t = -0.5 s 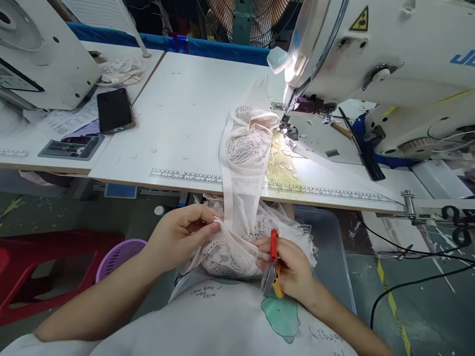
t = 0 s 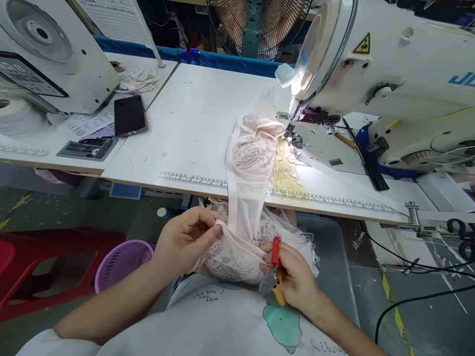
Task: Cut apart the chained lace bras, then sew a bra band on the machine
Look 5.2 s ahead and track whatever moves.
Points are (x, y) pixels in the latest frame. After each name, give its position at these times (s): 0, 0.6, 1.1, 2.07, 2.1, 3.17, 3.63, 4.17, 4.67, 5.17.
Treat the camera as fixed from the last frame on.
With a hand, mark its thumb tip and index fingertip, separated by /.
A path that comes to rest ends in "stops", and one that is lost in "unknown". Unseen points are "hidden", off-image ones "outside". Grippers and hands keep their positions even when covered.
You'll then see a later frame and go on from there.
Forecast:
red and yellow scissors: (275, 272) (287, 271) (282, 266) (271, 243) (272, 244) (267, 248) (285, 252) (310, 245) (303, 238) (305, 239)
pale pink lace bra: (233, 257) (243, 254) (242, 260) (232, 251) (234, 252) (254, 263) (252, 258) (251, 249) (247, 243) (277, 252)
left hand: (221, 227)/(216, 230) (221, 229)/(217, 224) (219, 238)/(220, 229) (218, 217)/(214, 206) (219, 216)/(215, 203) (256, 259)/(266, 259) (246, 248)/(242, 254) unknown
right hand: (266, 266)/(267, 271) (270, 261)/(274, 263) (271, 267)/(272, 259) (263, 248)/(269, 249) (263, 248)/(270, 249) (261, 252)/(268, 252) (285, 253)/(290, 255) (295, 247)/(299, 247) (290, 237)/(298, 241) (290, 241)/(297, 240)

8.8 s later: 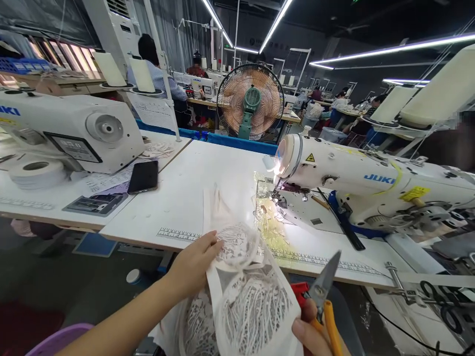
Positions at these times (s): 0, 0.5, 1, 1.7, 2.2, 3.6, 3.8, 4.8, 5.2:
red and yellow scissors: hidden (297, 275) (287, 304) (279, 313) (295, 302) (291, 266) (289, 269) (283, 306) (278, 300)
pale pink lace bra: (245, 287) (240, 272) (254, 303) (276, 318) (264, 319) (292, 319) (292, 321) (266, 308) (263, 306)
left hand: (216, 259)/(224, 244) (210, 276)/(226, 252) (238, 250)/(255, 238) (249, 277)/(264, 260) (252, 290)/(232, 301) (283, 297)/(276, 290) (287, 299)/(279, 289) (271, 277)/(264, 287) (269, 274)/(261, 284)

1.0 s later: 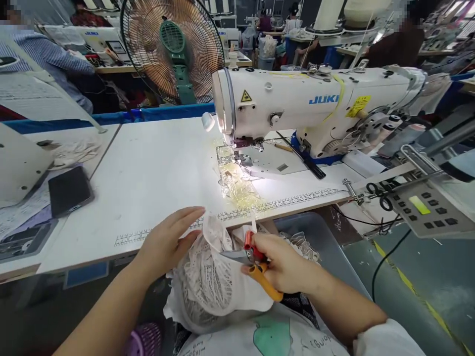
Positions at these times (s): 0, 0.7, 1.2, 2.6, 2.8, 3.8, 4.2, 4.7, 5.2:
red and yellow scissors: (251, 258) (245, 270) (263, 250) (253, 223) (251, 226) (255, 257) (251, 254) (253, 236) (289, 232)
pale pink lace bra: (212, 277) (217, 290) (217, 291) (257, 268) (258, 269) (226, 275) (224, 275) (246, 280) (236, 279)
left hand: (195, 232)/(209, 213) (205, 254)/(218, 232) (217, 262)/(203, 277) (253, 250)/(246, 248) (256, 251)/(248, 245) (236, 241)/(232, 252) (233, 239)/(228, 250) (247, 256)/(245, 249) (217, 264)/(218, 266)
right hand: (246, 268)/(258, 264) (256, 273)/(263, 269) (271, 262)/(276, 258) (260, 240)/(272, 233) (261, 242)/(270, 234) (253, 285)/(270, 272) (245, 281)/(265, 272) (252, 260)/(264, 256) (285, 243)/(287, 243)

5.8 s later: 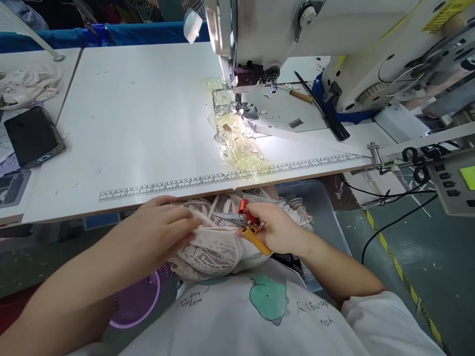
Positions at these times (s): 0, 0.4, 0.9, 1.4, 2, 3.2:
red and yellow scissors: (244, 222) (260, 229) (295, 183) (287, 189) (273, 212) (267, 210)
pale pink lace bra: (214, 249) (205, 248) (232, 262) (234, 255) (211, 254) (208, 252)
left hand: (195, 229)/(203, 231) (176, 210)/(179, 206) (234, 219)/(243, 187) (244, 211)/(242, 206) (231, 205)/(223, 217) (226, 202)/(215, 210)
right hand: (243, 231)/(259, 228) (244, 238)/(260, 235) (256, 219)/(260, 204) (241, 208)/(253, 200) (257, 252)/(263, 233) (242, 235)/(265, 229)

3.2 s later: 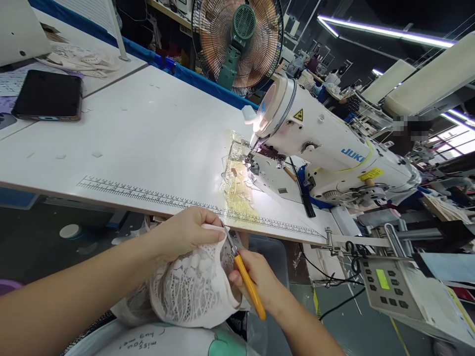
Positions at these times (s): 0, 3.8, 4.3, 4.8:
red and yellow scissors: (237, 258) (283, 172) stops
pale pink lace bra: (195, 283) hidden hidden (221, 245)
pale pink lace bra: hidden hidden (258, 263) (191, 171)

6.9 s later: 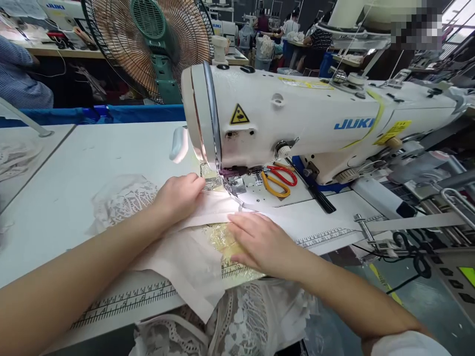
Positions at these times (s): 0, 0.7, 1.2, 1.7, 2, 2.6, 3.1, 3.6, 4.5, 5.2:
pale pink lace bra: (163, 247) (147, 215) (147, 214) (147, 215) (147, 212) (149, 211) (150, 204) (148, 194) (140, 228) (149, 199)
left hand: (199, 191)/(199, 197) (222, 212)/(223, 197) (221, 210)/(224, 199) (224, 210)/(223, 198) (222, 208)/(223, 194) (210, 224)/(223, 215) (202, 211)/(221, 208) (199, 193)/(214, 194) (96, 206)/(123, 200) (204, 191)/(210, 196)
right hand: (229, 267)/(227, 237) (222, 278)/(223, 246) (222, 276)/(222, 246) (219, 274)/(222, 245) (219, 269)/(220, 241) (214, 265)/(217, 237) (215, 264)/(218, 235) (204, 280)/(203, 256) (228, 221)/(227, 227) (228, 221)/(223, 224)

